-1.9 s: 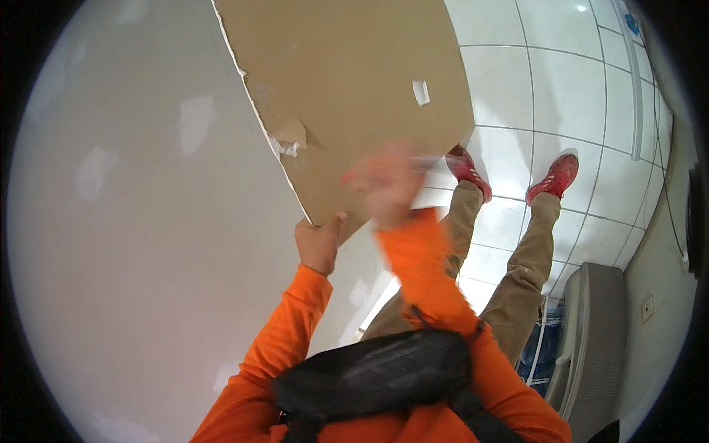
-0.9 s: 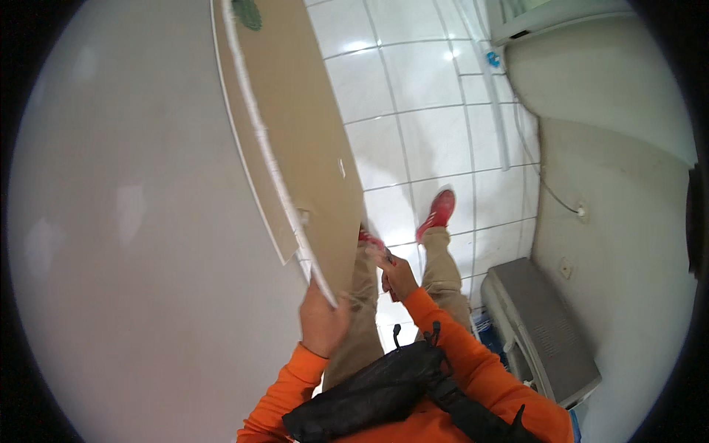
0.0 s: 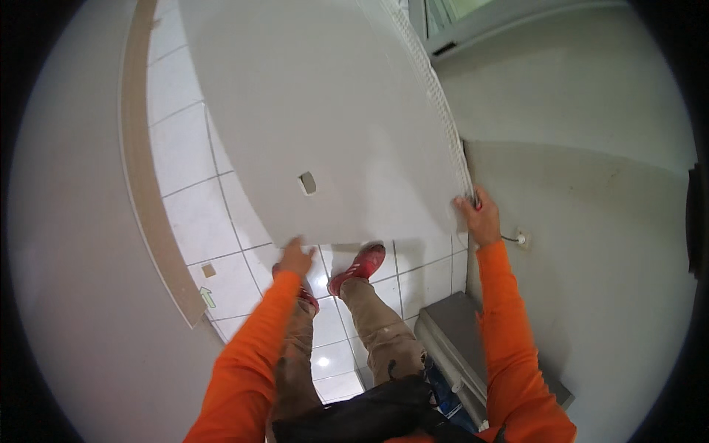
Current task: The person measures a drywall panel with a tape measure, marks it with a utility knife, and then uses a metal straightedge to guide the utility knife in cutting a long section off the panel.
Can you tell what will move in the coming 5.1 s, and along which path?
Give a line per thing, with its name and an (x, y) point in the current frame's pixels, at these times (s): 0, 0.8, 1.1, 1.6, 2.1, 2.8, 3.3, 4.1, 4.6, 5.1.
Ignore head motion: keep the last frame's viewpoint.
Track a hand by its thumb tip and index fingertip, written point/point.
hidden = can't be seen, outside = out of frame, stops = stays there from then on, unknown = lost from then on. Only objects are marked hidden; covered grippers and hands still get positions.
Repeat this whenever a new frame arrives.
large drywall panel with square hole: (310, 78) (273, 78) (254, 73) stops
red utility knife: (475, 200) (406, 183) (401, 132) (364, 93) (360, 87) (364, 92) outside outside stops
left hand: (314, 248)/(301, 234) (224, 153)/(214, 140) (260, 114)/(251, 100) (267, 114)/(252, 100) (269, 120)/(253, 104) outside outside unknown
right hand: (458, 197)/(463, 193) (407, 176)/(411, 170) (399, 131)/(401, 122) (358, 94)/(359, 82) (357, 88)/(358, 78) (363, 89)/(364, 84) outside outside outside outside

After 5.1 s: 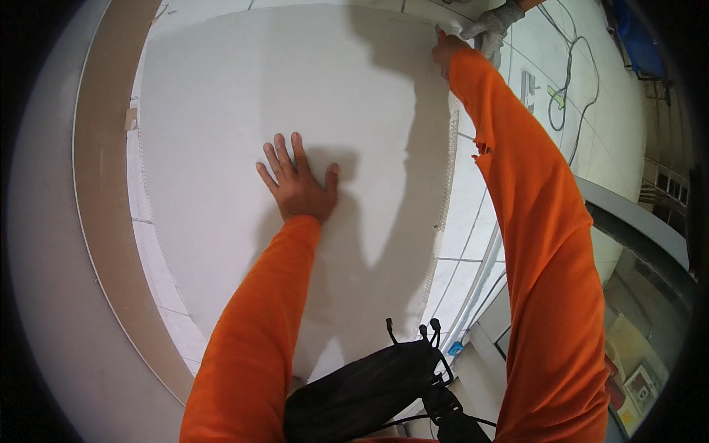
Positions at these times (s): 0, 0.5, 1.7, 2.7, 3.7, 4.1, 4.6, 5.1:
red utility knife: (440, 40) (449, 45) (443, 61) (444, 38) (444, 96) (442, 138) (435, 187) (436, 201)
right hand: (439, 62)/(442, 59) (438, 53)/(441, 56) (436, 83)/(441, 83) (439, 39)/(443, 49) (438, 113)/(440, 117) (438, 162)/(446, 161) (430, 197)/(441, 192) (432, 212)/(442, 205)

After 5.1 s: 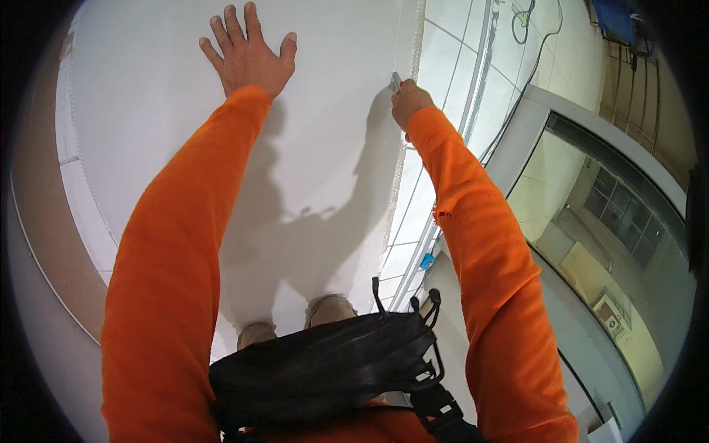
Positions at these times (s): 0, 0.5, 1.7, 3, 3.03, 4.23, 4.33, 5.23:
red utility knife: (398, 91) (401, 74) (390, 148) (379, 218) (378, 223) (368, 260) (369, 258) (366, 273)
left hand: (292, 35)/(252, 4) (287, 43)/(249, 11) (262, 261)/(245, 245) (266, 264)/(251, 251) (266, 264)/(251, 251) (299, 275)/(278, 266) (299, 273)/(279, 265) (329, 304)/(325, 293)
right hand: (395, 102)/(404, 96) (394, 89)/(397, 98) (381, 160)/(386, 155) (375, 232)/(380, 222) (374, 233)/(381, 226) (365, 270)/(372, 263) (367, 267)/(373, 259) (364, 280)/(370, 275)

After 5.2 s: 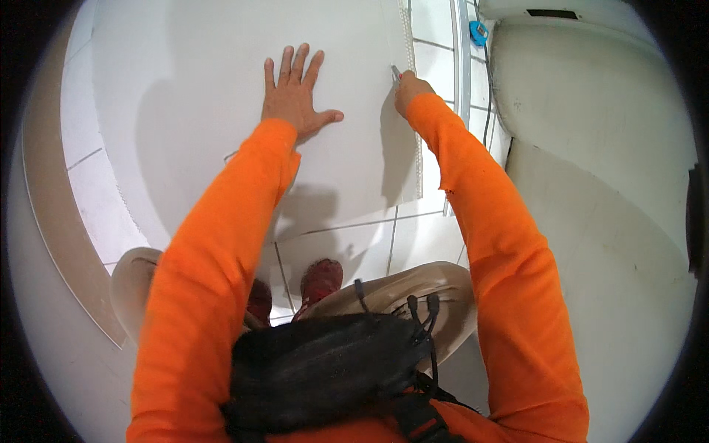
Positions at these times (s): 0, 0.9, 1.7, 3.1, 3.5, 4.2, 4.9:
red utility knife: (399, 80) (403, 185) (418, 171) (401, 134) (403, 175) (424, 273) (414, 153)
left hand: (337, 107)/(321, 53) (325, 116)/(320, 52) (327, 120)/(317, 54) unknown
right hand: (399, 93)/(408, 89) (407, 199)/(408, 191) (412, 177)/(419, 172) (402, 146)/(407, 140) (404, 190)/(408, 181) (410, 270)/(411, 266) (405, 154)/(420, 140)

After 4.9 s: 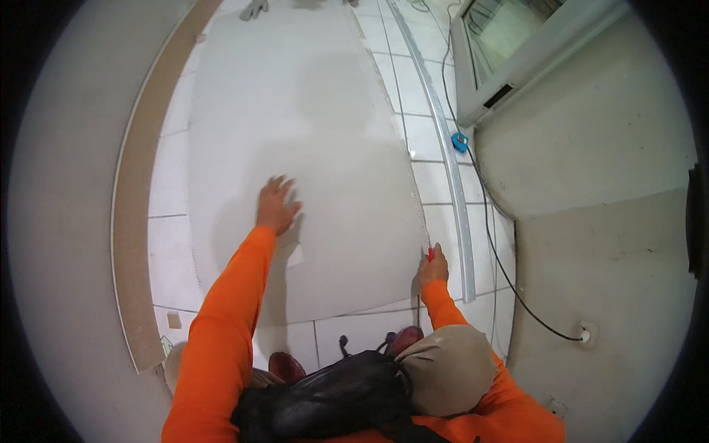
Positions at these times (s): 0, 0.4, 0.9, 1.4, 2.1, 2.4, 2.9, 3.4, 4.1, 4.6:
large drywall panel with square hole: (294, 116) (284, 115) (287, 116) (282, 120) (352, 99) (201, 121) (88, 164) (85, 188) (85, 177) (71, 203)
red utility knife: (431, 255) (436, 235) (436, 227) (442, 227) (617, 194) (523, 434) hidden (194, 217) (192, 188) (235, 176)
left hand: (299, 204)/(290, 180) (218, 261)/(196, 265) (209, 255)/(196, 267) (204, 255)/(201, 266) (257, 233)/(248, 248) unknown
right hand: (423, 256)/(435, 243) (428, 235)/(431, 240) (429, 223)/(429, 233) (435, 208)/(432, 222) (631, 145)/(579, 146) unknown

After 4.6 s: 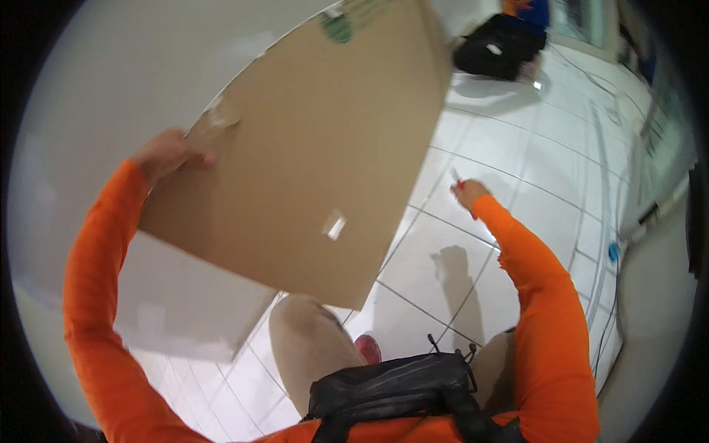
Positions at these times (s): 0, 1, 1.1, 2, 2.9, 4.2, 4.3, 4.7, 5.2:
large drywall panel with square hole: (343, 122) (326, 131) (327, 132) (320, 129) (317, 130) (366, 98) (358, 101) (359, 100) (362, 85)
red utility knife: (463, 190) (372, 190) (365, 184) (265, 137) (277, 244) (375, 18) (374, 19) (371, 22) (332, 45)
left hand: (213, 161)/(209, 155) (213, 157)/(203, 161) (215, 160)/(205, 161) (216, 145)/(195, 146) (229, 118)/(223, 103) (243, 120)/(234, 119) (247, 114)/(237, 113) (251, 109)/(239, 108) (249, 109)/(245, 108)
right hand: (452, 189)/(461, 200) (366, 170)/(363, 177) (361, 164)/(359, 170) (261, 122)/(261, 126) (271, 232)/(269, 235) (376, 13)/(375, 18) (373, 12)/(372, 17) (369, 15)/(369, 22) (328, 41)/(335, 45)

